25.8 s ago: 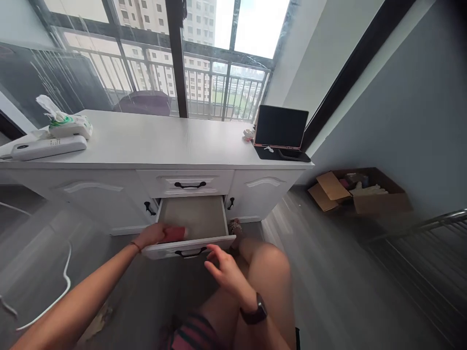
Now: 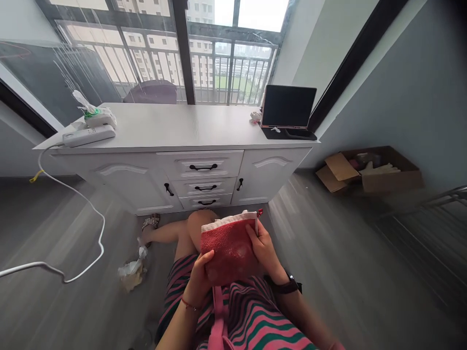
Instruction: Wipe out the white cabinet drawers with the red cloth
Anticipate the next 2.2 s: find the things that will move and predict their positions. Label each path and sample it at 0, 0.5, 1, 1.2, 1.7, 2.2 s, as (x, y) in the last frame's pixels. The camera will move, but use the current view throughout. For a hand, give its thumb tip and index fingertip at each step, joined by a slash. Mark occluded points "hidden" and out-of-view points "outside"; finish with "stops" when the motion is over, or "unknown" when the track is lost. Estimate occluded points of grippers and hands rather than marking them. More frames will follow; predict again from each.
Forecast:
red cloth: (231, 249) (221, 245) (230, 241) (238, 241) (249, 237) (251, 232)
left hand: (215, 251)/(218, 247) (217, 244)/(215, 237) (228, 244)/(215, 227) (235, 245)/(223, 230) (210, 234)/(206, 229) (211, 202)/(211, 191)
right hand: (246, 224)/(243, 226) (243, 224)/(242, 216) (234, 228)/(227, 231) (239, 229)/(228, 231) (252, 229)/(245, 227) (251, 227)/(251, 228)

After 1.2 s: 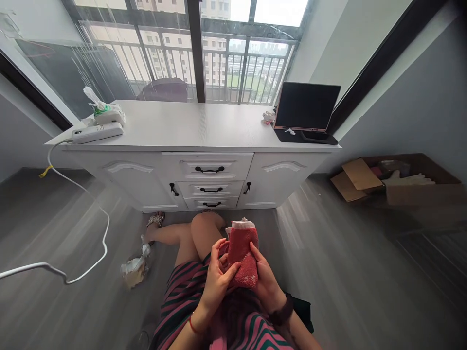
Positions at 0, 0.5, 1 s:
red cloth: (242, 255) (254, 249) (257, 242)
left hand: (238, 259)/(226, 240) (212, 243)/(208, 236) (215, 205)/(216, 194)
right hand: (244, 241)/(232, 242) (259, 240)/(250, 237) (258, 237)/(257, 238)

